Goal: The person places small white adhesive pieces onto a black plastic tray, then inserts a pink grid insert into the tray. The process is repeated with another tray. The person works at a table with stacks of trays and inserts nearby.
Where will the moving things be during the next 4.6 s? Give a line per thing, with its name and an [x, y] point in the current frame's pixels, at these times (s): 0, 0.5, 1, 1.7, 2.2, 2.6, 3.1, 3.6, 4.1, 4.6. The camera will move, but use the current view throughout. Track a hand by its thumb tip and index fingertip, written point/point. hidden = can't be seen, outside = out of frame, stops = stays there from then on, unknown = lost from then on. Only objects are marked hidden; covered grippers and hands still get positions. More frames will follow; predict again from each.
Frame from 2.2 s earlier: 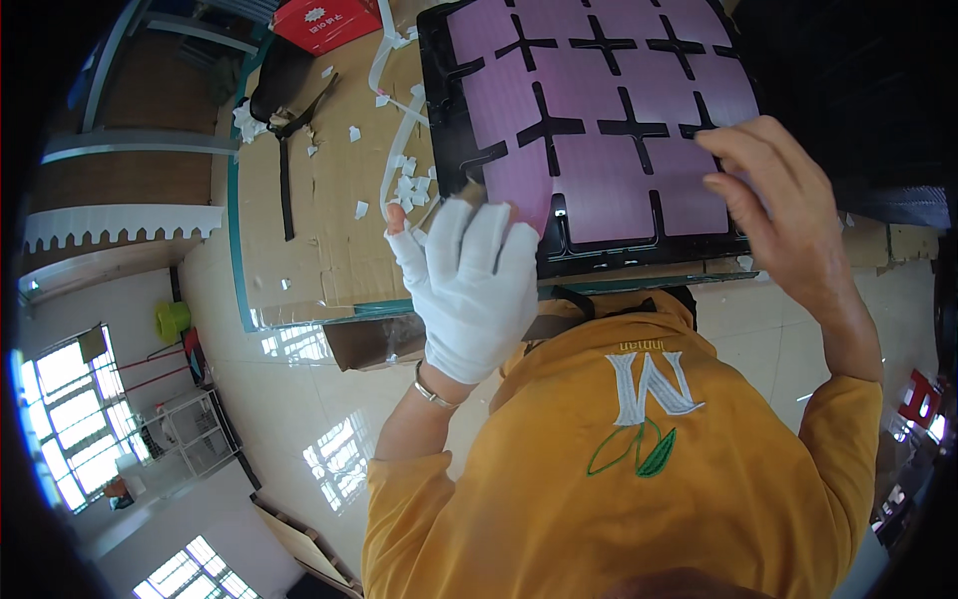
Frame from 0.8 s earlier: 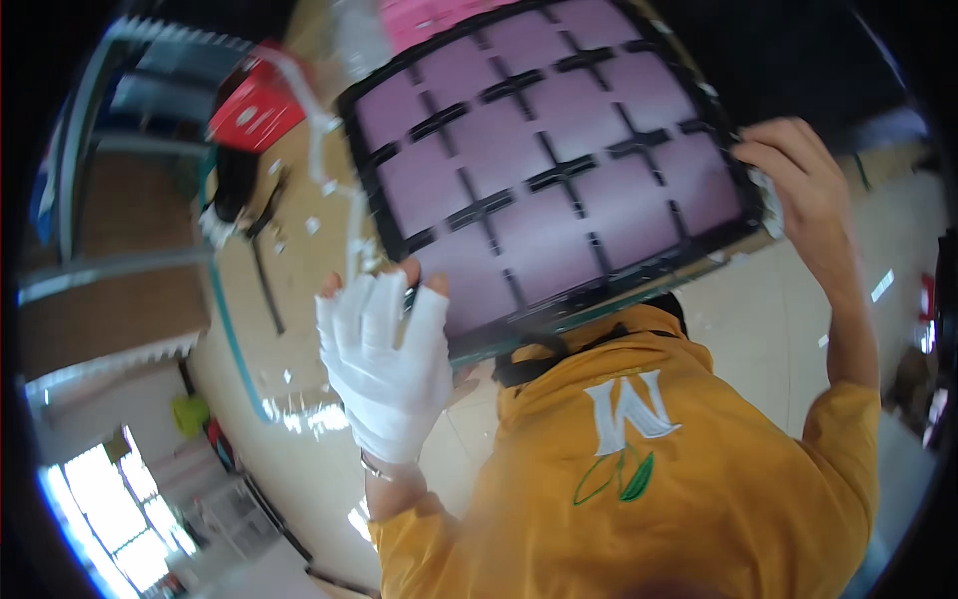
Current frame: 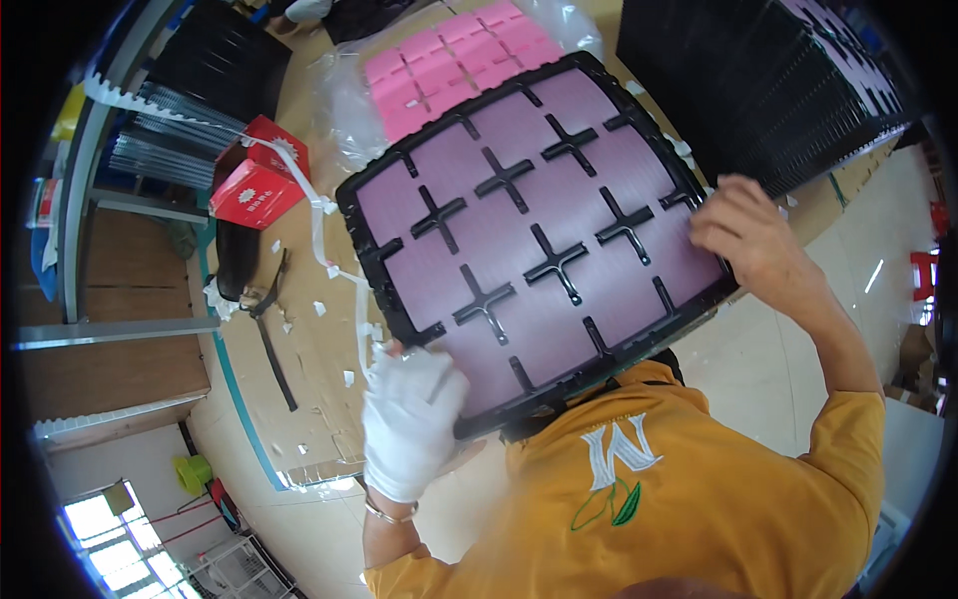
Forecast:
pink grid insert: [530, 225] [532, 231] [530, 220] [524, 215] [535, 232] [531, 230] [533, 213] [507, 160] outside outside
black plastic tray: [533, 235] [533, 235] [533, 235] [533, 235] [533, 235] [533, 235] [537, 223] [519, 175] outside [775, 4]
left hand: [445, 391]/[450, 365] [421, 237]/[392, 200] [416, 221]/[388, 193] [413, 220]/[381, 191] [500, 413]/[448, 334] [472, 396]/[432, 359] [405, 371]/[399, 347] [372, 376]/[368, 342] [577, 18]/outside outside
right hand: [716, 234]/[695, 219] [574, 142]/[571, 101] [577, 126]/[574, 90] [585, 126]/[578, 93] [692, 287]/[681, 211] [696, 285]/[705, 228] [723, 209]/[712, 200] [796, 103]/[775, 100] unknown

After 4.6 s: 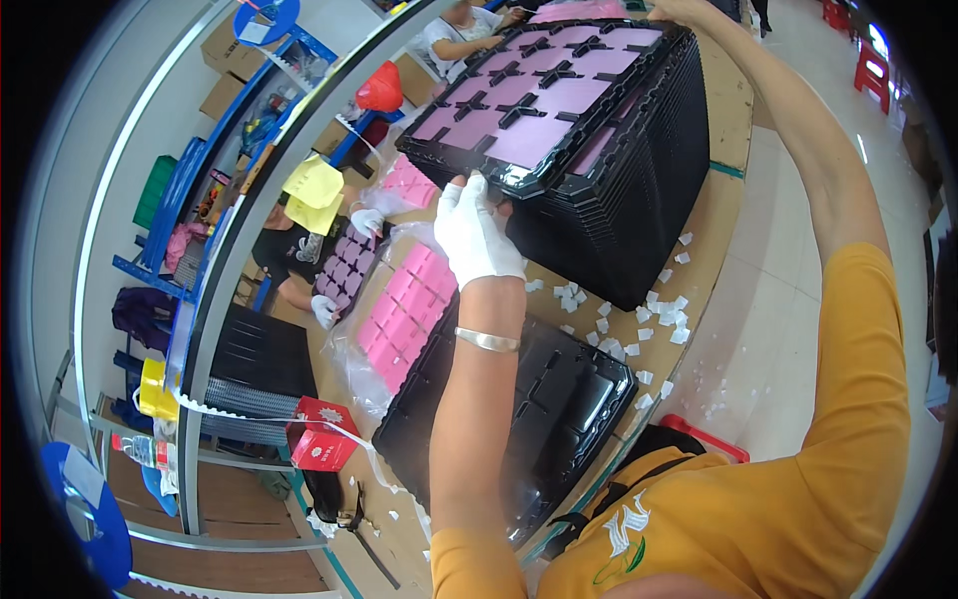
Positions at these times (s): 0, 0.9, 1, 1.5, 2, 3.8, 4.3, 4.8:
left hand: [472, 179]/[464, 178] [497, 220]/[488, 224] [497, 260]/[491, 250] [450, 387]/[453, 356] [416, 422]/[422, 389] unknown
right hand: outside/[640, 12] outside [672, 5]/outside [561, 248]/[515, 231] [538, 306]/[487, 298] unknown

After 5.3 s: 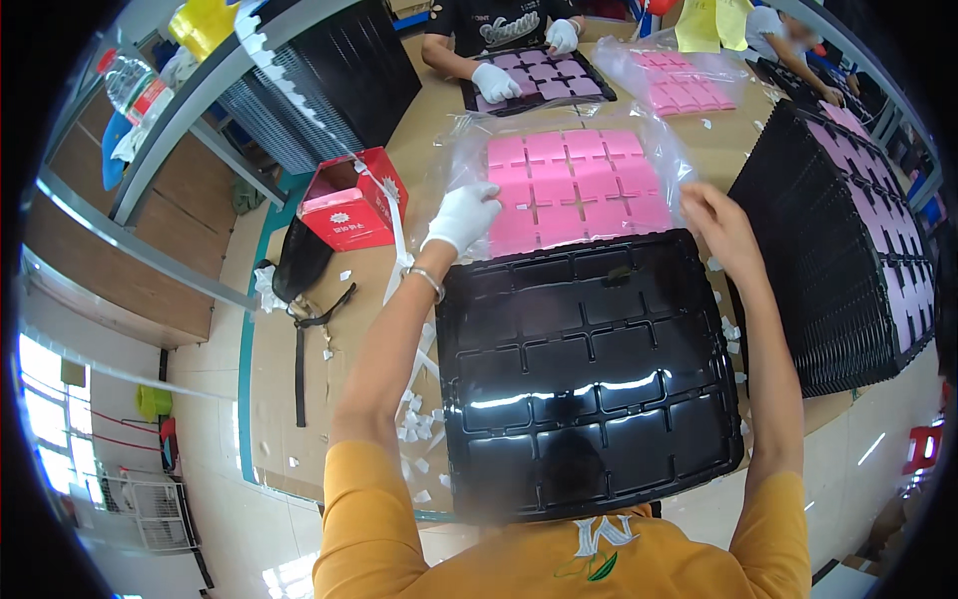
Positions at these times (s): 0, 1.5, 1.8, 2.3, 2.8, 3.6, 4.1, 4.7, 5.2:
long strip of white adhesive pieces: [359, 162] [359, 162] [359, 162] [359, 162] [329, 236] [322, 252] [305, 256] [311, 255] [312, 243]
small white adhesive piece: hidden hidden hidden hidden hidden [321, 288] [464, 327] [477, 301] [472, 306]
right hand: [686, 207]/[684, 194] [688, 209]/[690, 194] [687, 208]/[684, 196] [683, 189]/[677, 176] [488, 202]/[480, 188] [356, 246]/[379, 252] [482, 302]/[486, 290] [478, 278]/[486, 263] [343, 226]/[360, 216]

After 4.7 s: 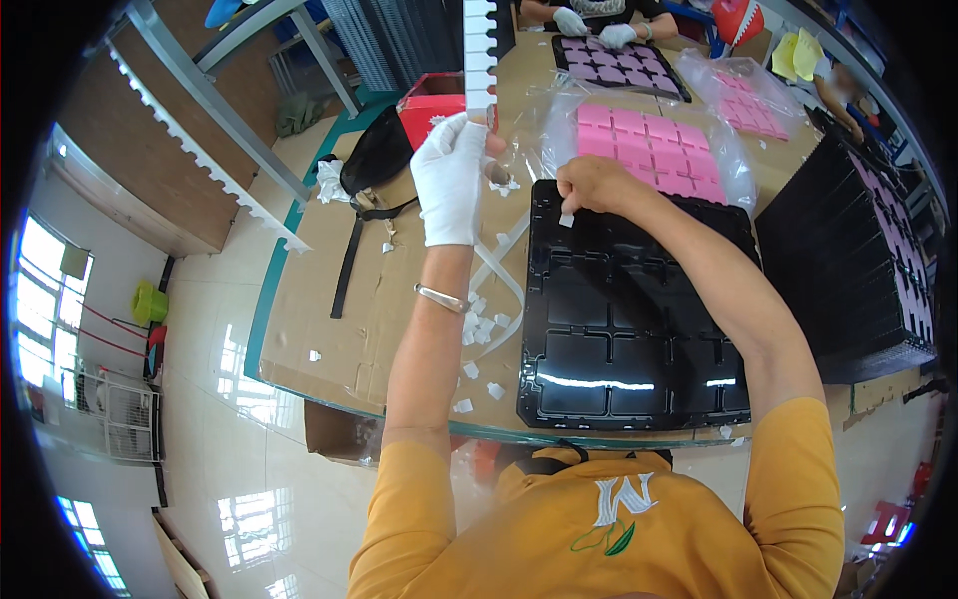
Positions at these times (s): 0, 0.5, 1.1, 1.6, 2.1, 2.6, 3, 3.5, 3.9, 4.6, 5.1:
long strip of white adhesive pieces: [479, 102] [482, 94] [486, 267] [465, 95] [470, 78] [456, 71] [462, 71] [471, 72] [465, 67] [462, 54] [426, 68]
small white adhesive piece: hidden [483, 103] [579, 383] [563, 369] stops
small white adhesive piece: hidden hidden hidden hidden [469, 83] [738, 251] [736, 239] stops
small white adhesive piece: hidden hidden hidden hidden hidden hidden hidden hidden [468, 65] [495, 57] [761, 374]
left hand: [477, 125]/[487, 118] [486, 126]/[491, 119] [468, 94]/[478, 98] [468, 110]/[479, 115] [466, 117]/[464, 110] [437, 93]/[438, 89] [439, 87]/[437, 88] [472, 103]/[474, 99] [468, 106]/[466, 102] [448, 100]/[445, 93] [411, 101]/[409, 92]
right hand: [561, 205]/[570, 196] [490, 102]/[499, 105] [586, 372]/[596, 362] [538, 201]/[541, 187] [475, 75]/[491, 94] [735, 239]/[738, 236] [735, 235]/[735, 230] [629, 120]/[628, 116] [470, 63]/[487, 73] [494, 58]/[517, 72] [761, 373]/[768, 366]

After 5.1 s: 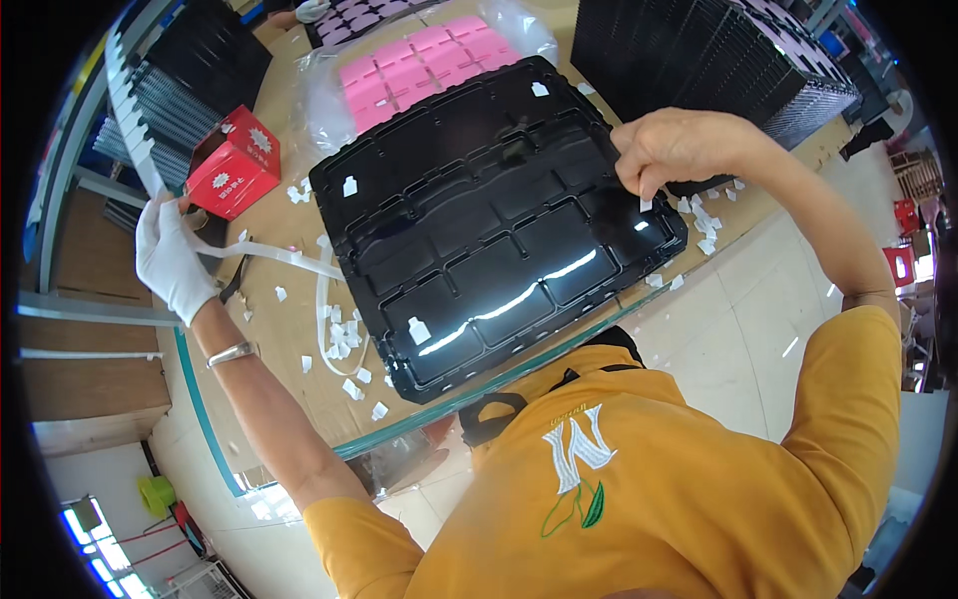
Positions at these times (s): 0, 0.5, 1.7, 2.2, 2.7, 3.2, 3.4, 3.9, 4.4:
long strip of white adhesive pieces: [150, 172] [160, 160] [152, 152] [158, 150] [155, 142] [147, 142] stops
left hand: [165, 200]/[164, 192] [181, 193]/[182, 182] [176, 196]/[172, 173] [173, 193]/[172, 177] [179, 173]/[176, 152] [170, 182]/[170, 162] stops
right hand: [649, 200]/[653, 188] [521, 154]/[518, 142] [201, 164]/[162, 182] [197, 132]/[158, 148] [204, 134]/[163, 145] [204, 146]/[162, 156] [201, 142]/[161, 142] [193, 168]/[156, 170] [199, 154]/[162, 160]

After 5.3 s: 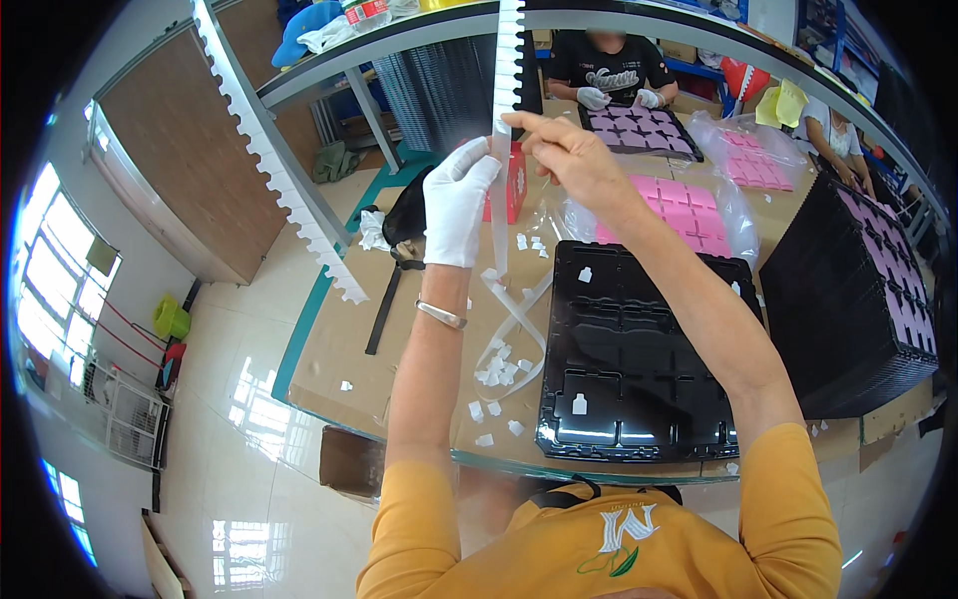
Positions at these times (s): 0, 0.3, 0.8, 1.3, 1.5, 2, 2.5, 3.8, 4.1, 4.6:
long strip of white adhesive pieces: [503, 123] [507, 125] [552, 151] [552, 151] [552, 151] [552, 151] [529, 126] [507, 120] stops
left hand: [493, 160]/[492, 139] [491, 163]/[490, 142] [485, 205]/[473, 182] [562, 260]/[579, 249] [550, 274]/[564, 264] [550, 257]/[554, 239] [525, 143]/[509, 117] [504, 154]/[504, 138] [511, 155]/[513, 141] [504, 158]/[506, 141]
right hand: [537, 146]/[505, 123] [540, 159]/[506, 134] [686, 187]/[659, 157] [755, 291]/[739, 283] [736, 298]/[726, 288] [724, 295]/[723, 283] [775, 277]/[774, 268] [538, 148]/[511, 127] [539, 171]/[510, 151] [548, 156]/[517, 138]

